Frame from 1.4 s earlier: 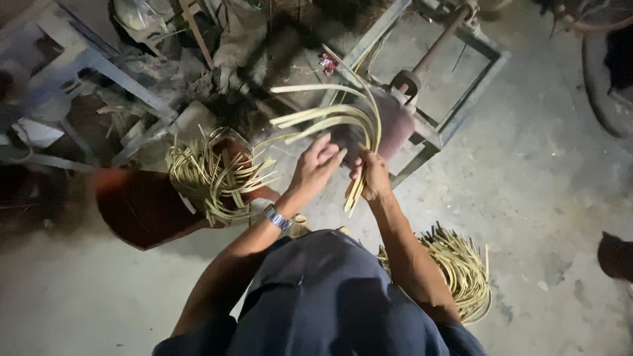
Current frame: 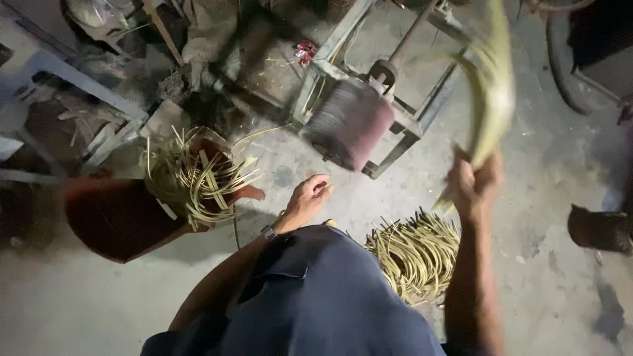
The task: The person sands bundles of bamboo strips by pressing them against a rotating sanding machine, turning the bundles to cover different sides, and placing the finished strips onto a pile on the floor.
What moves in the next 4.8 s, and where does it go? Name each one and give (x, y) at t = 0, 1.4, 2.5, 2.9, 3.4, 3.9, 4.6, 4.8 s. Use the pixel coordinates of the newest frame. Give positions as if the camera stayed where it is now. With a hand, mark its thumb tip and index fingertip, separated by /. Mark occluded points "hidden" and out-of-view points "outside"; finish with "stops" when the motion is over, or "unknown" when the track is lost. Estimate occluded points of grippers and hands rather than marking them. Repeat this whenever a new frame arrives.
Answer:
bundle of curved bamboo strips: (492, 99) (368, 140) (384, 160) (389, 145) (309, 197) (369, 196) (339, 345) outside
left hand: (331, 188)/(327, 177) (343, 190)/(336, 174) (397, 164)/(398, 158) (373, 175)/(400, 160) (285, 205)/(283, 181) (304, 205)/(260, 156) (324, 336)/(354, 330) outside/(339, 355)
right hand: (467, 158)/(476, 145) (405, 131)/(412, 132) (434, 174)/(442, 173) (401, 188)/(404, 188) (330, 218)/(333, 208) (363, 254)/(362, 242) outside outside

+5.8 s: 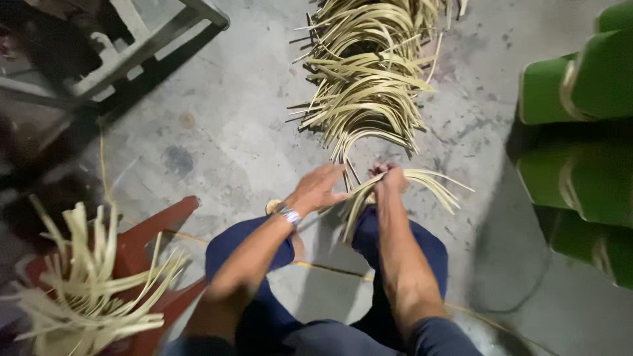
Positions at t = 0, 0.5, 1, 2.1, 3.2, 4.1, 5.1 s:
bundle of curved bamboo strips: (396, 178) (357, 145) (351, 123) hidden hidden hidden hidden
bundle of curved bamboo strips: hidden hidden hidden hidden (112, 354) (109, 354) (268, 128)
left hand: (343, 196)/(341, 169) (293, 166)/(287, 147) (299, 161)/(298, 148) (114, 347)/outside (127, 344)/(116, 351) (130, 339)/(109, 337) (267, 115)/(270, 115)
right hand: (389, 163)/(387, 164) (359, 131)/(353, 128) (344, 118)/(340, 117) (256, 152)/(257, 147) (127, 331)/(121, 329) (143, 341)/(115, 348) (274, 150)/(275, 136)

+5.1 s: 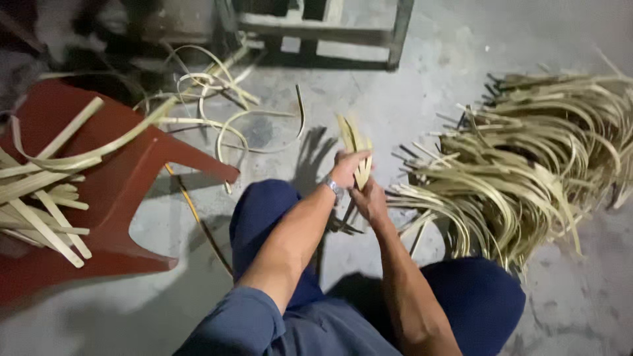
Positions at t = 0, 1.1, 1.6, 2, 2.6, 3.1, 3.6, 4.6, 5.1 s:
bundle of curved bamboo strips: (360, 163) (393, 51) outside hidden hidden hidden hidden hidden hidden
left hand: (370, 152)/(371, 154) outside/(381, 10) unknown
right hand: (349, 187)/(360, 176) (422, 146)/(447, 99) outside/(547, 246) unknown

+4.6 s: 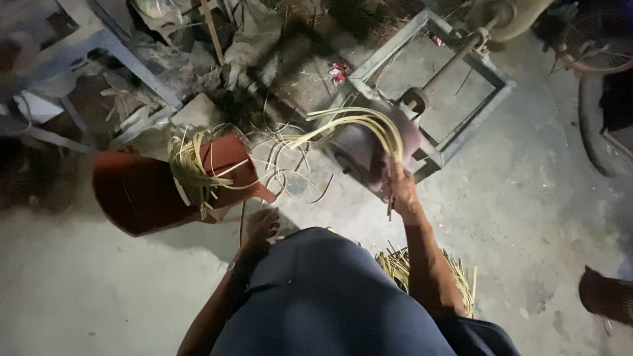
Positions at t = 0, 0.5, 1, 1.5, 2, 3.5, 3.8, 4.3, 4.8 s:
bundle of curved bamboo strips: (374, 121) (360, 124) (384, 114) (370, 134) (373, 128) (359, 144) (372, 153) (397, 191) (384, 137)
left hand: (273, 213)/(277, 215) (288, 209)/(289, 217) (280, 221)/(280, 222) (276, 231)/(276, 222) (270, 227)/(269, 226) (341, 194)/(341, 160) (370, 194)/(373, 156) (393, 235)/(404, 199) (325, 198)/(323, 175)
right hand: (399, 159)/(387, 174) (391, 165)/(379, 179) (399, 152)/(394, 166) (395, 158)/(406, 157) (395, 154)/(407, 148) (373, 194)/(360, 205) (381, 207)/(369, 220) (400, 247)/(385, 257) (424, 179)/(432, 170)

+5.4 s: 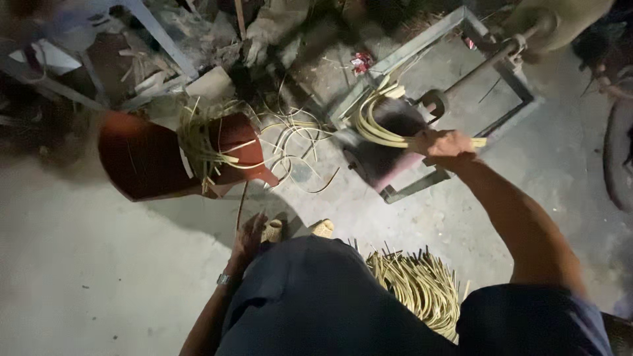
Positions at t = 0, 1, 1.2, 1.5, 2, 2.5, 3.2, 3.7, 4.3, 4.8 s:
bundle of curved bamboo strips: (376, 133) (364, 142) (361, 147) (369, 142) (381, 140) (391, 132) (371, 168) (483, 208) (430, 190) (351, 136)
left hand: (263, 230)/(263, 213) (270, 228)/(274, 211) (275, 230)/(274, 212) (272, 227)/(271, 211) (263, 232)/(266, 219) (290, 204)/(290, 187) (397, 201)/(404, 164) (394, 234)/(395, 170) (395, 227)/(408, 208) (354, 98)/(359, 105)
right hand: (423, 154)/(419, 139) (410, 160)/(410, 151) (402, 168)/(405, 158) (387, 170)/(396, 169) (403, 165)/(409, 161) (418, 172)/(433, 175) (405, 194)/(403, 177) (546, 250)/(528, 251) (482, 184)/(492, 157) (347, 185)/(355, 172)

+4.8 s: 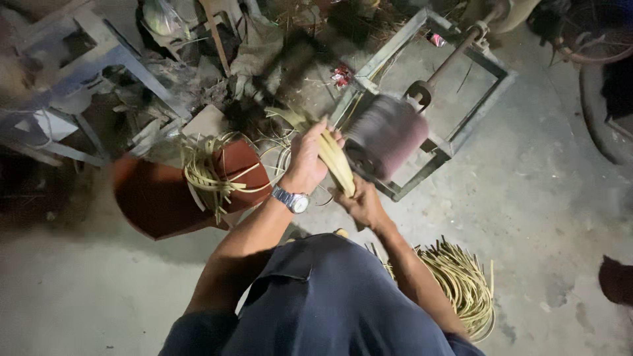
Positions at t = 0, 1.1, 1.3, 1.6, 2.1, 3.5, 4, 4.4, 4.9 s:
bundle of curved bamboo strips: (327, 148) (367, 120) (366, 125) (371, 115) (372, 114) (378, 113) (367, 127) (356, 126) (374, 122)
left hand: (322, 114)/(329, 120) (259, 241)/(264, 243) (256, 242)/(262, 242) (271, 253)/(273, 257) (262, 252)/(265, 250) (360, 178)/(359, 173) (381, 167)/(377, 170) (376, 169)/(366, 172) (379, 169)/(378, 174)
right hand: (334, 194)/(339, 181) (378, 141)/(389, 140) (377, 145)/(386, 146) (387, 132)/(389, 129) (386, 133)/(387, 138) (383, 130)/(385, 145) (379, 146)/(376, 153) (376, 147)/(369, 153) (381, 137)/(381, 146)

